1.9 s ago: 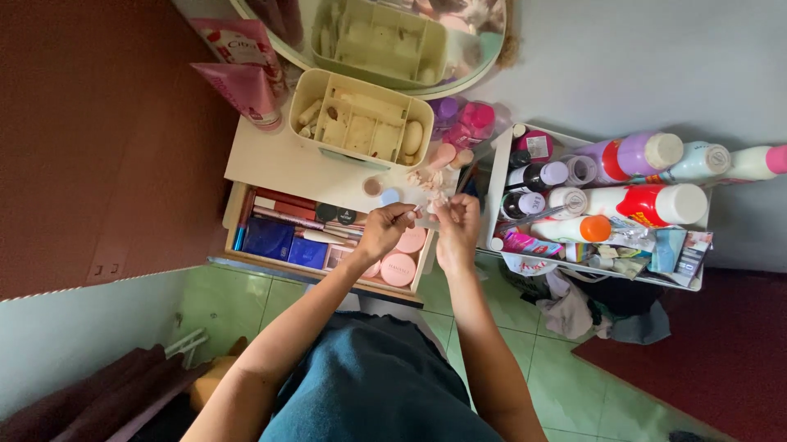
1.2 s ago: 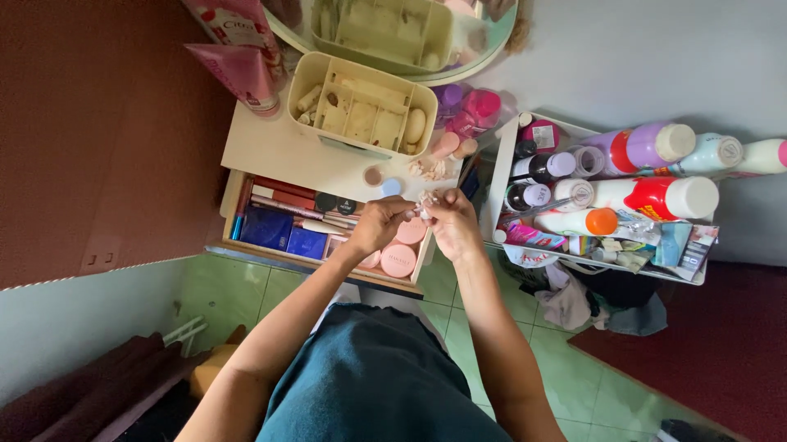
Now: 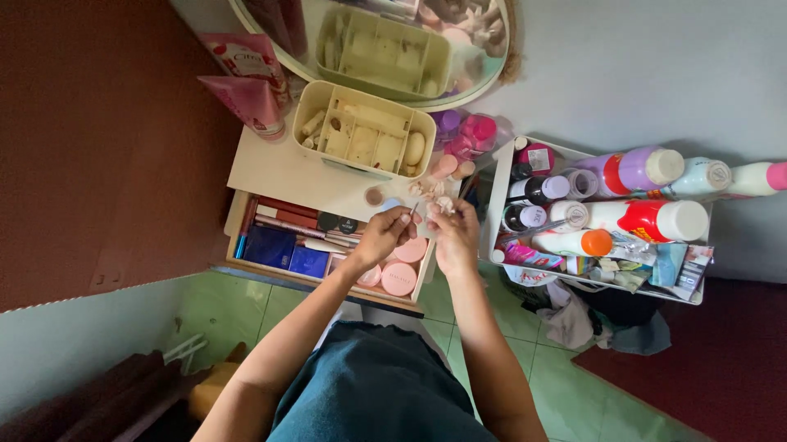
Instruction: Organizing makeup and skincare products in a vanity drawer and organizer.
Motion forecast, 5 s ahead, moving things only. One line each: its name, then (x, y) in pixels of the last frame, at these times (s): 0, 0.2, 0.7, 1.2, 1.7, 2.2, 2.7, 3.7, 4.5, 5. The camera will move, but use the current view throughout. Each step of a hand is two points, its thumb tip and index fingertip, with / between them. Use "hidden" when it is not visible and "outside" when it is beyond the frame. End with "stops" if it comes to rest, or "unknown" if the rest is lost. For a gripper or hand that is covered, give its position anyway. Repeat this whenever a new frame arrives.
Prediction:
thin makeup applicator stick: (412, 211) (412, 212) (418, 225) (416, 221) (415, 228) (391, 234) hidden hidden hidden hidden
left hand: (409, 216)/(418, 220) (407, 216)/(417, 223) (416, 226)/(420, 233) (411, 226)/(418, 231) (411, 227)/(419, 235) (383, 218)/(393, 223) (368, 213)/(355, 184) (378, 204)/(361, 186) stops
right hand: (436, 210)/(448, 202) (442, 210)/(445, 200) (431, 218)/(437, 211) (434, 213)/(431, 208) (433, 213)/(439, 204) (400, 231)/(407, 221) (395, 211)/(385, 200) (384, 211)/(382, 204) (386, 211)/(384, 202) (383, 208)/(380, 195)

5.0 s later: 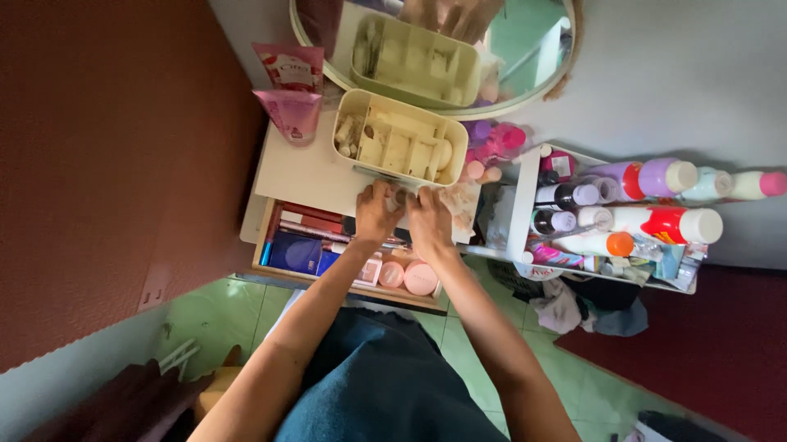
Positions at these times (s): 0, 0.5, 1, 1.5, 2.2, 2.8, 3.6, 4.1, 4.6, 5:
thin makeup applicator stick: hidden hidden hidden hidden (420, 216) (444, 217) (450, 211) (416, 204) (431, 211) (442, 215)
crumpled stained tissue: hidden hidden hidden hidden (453, 218) (457, 211) (457, 211) (455, 204) (453, 196) (456, 207)
left hand: (404, 204)/(388, 189) (405, 205)/(389, 191) (404, 203)/(389, 191) (407, 206)/(390, 188) (421, 210)/(426, 213) (445, 220)/(444, 218) (448, 215)/(451, 211) (410, 213)/(418, 211) (427, 222)/(435, 213) (439, 229)/(440, 217)
right hand: (416, 211)/(412, 198) (420, 220)/(416, 209) (412, 211)/(412, 203) (421, 214)/(419, 205) (458, 218)/(460, 207) (459, 214)/(461, 201) (474, 204)/(468, 203) (466, 212)/(467, 205) (458, 204)/(461, 185) (465, 211)/(467, 207)

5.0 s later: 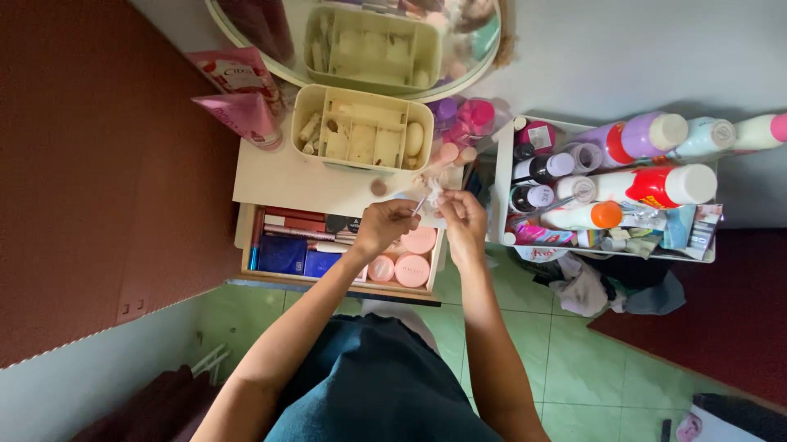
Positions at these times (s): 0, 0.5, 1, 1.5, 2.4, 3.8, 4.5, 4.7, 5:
crumpled stained tissue: (434, 195) (431, 204) (424, 215) (443, 205) stops
left hand: (416, 220)/(418, 207) (415, 223)/(418, 210) (409, 223)/(410, 212) (332, 227)/(334, 212) (302, 249)/(306, 249) (327, 225)/(316, 228) (334, 235)/(318, 235) (337, 237)/(327, 225) (357, 224)/(338, 202)
right hand: (441, 199)/(443, 195) (431, 191)/(427, 187) (419, 210)/(421, 206) (406, 222)/(407, 217) (380, 246)/(380, 240) (457, 206)/(456, 193) (370, 203)/(389, 179) (372, 202)/(380, 185) (362, 210)/(369, 185)

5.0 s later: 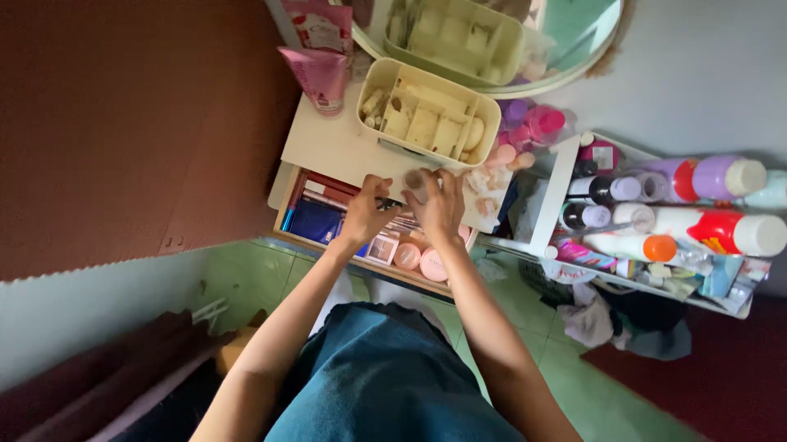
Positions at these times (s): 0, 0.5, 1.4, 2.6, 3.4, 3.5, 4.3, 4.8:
crumpled stained tissue: (486, 206) (486, 206) (486, 206) (486, 206) (486, 206) (486, 206) (476, 201) (448, 212)
small clear cosmetic jar: (413, 179) (356, 201) outside outside (340, 272) (365, 259) (419, 212) (437, 209)
left hand: (399, 207)/(384, 182) (300, 266)/(284, 255) outside outside (338, 288)/(330, 258) (360, 274)/(356, 247) (409, 199)/(424, 195) (436, 192)/(453, 204)
right hand: (407, 194)/(421, 171) (353, 216)/(358, 189) outside outside (346, 282)/(343, 251) (380, 271)/(378, 239) (475, 215)/(467, 201) (457, 219)/(455, 204)

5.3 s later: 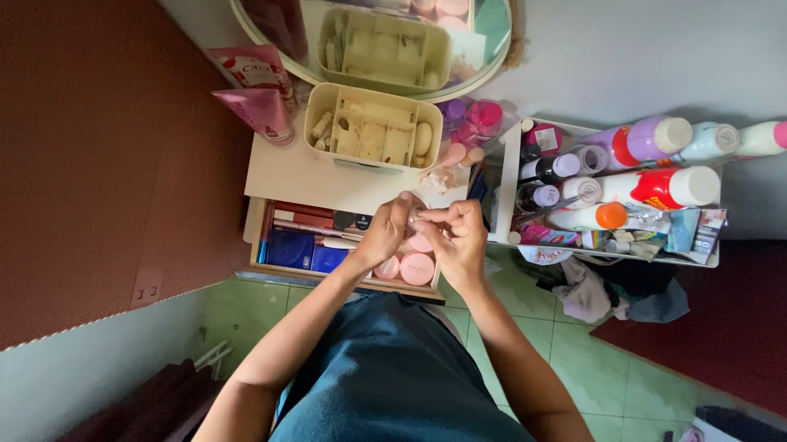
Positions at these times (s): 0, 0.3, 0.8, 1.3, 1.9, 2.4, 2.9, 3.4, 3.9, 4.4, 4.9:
crumpled stained tissue: (416, 219) (404, 252) (418, 235) (420, 228) (423, 220) (410, 227) (441, 200) stops
small clear cosmetic jar: (411, 219) (401, 250) (411, 233) (423, 231) (415, 218) (392, 228) (376, 210) (399, 223) (380, 231) (377, 227) (393, 238)
round light blue lid: (410, 200) (410, 200) (410, 200) (410, 200) (410, 200) (410, 200) (410, 200) (410, 200) (408, 200) (395, 221) (402, 235)
left hand: (404, 195)/(420, 212) (415, 244)/(403, 268) (407, 201)/(410, 227) (427, 250)/(438, 205) (417, 241)/(423, 203) (388, 209)/(398, 223) (380, 221)/(389, 196) (396, 232)/(398, 201) (377, 230)/(382, 219) (377, 236)/(380, 213) (392, 241)/(403, 226)
right hand: (424, 220)/(448, 214) (417, 252)/(415, 250) (417, 233)/(431, 239) (428, 235)/(436, 227) (431, 220)/(452, 219) (406, 241)/(419, 250) (442, 203)/(444, 197) (398, 237)/(402, 210) (420, 218)/(420, 197) (403, 233)/(400, 202) (410, 247)/(402, 225)

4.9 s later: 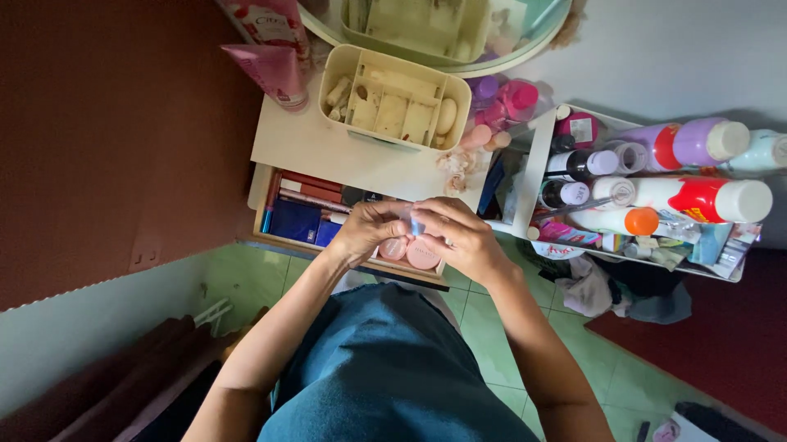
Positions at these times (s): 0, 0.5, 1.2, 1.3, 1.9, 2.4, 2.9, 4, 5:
small clear cosmetic jar: (405, 223) (391, 221) (304, 155) (306, 148) hidden hidden hidden hidden hidden
round light blue lid: (416, 223) (402, 220) (340, 163) (343, 159) (343, 154) stops
small white tube: hidden hidden hidden hidden hidden (334, 103) (333, 146) (391, 160) (355, 132)
small cream cosmetic stick: (337, 92) (337, 92) (337, 92) (337, 92) (337, 92) (337, 92) (337, 92) hidden (308, 111)
left hand: (403, 227)/(416, 212) (396, 234)/(407, 213) (314, 171)/(308, 143) (314, 164)/(308, 135) (341, 152)/(336, 140) (343, 153)/(338, 143) (313, 166)/(310, 122) (328, 117)/(340, 86) (286, 117)/(289, 75)
right hand: (422, 237)/(417, 214) (405, 235)/(403, 206) (341, 178)/(336, 154) (345, 172)/(341, 152) (340, 121)/(331, 104) (335, 113)/(329, 105) (356, 151)/(354, 136) (406, 170)/(411, 160) (375, 122)/(369, 100)

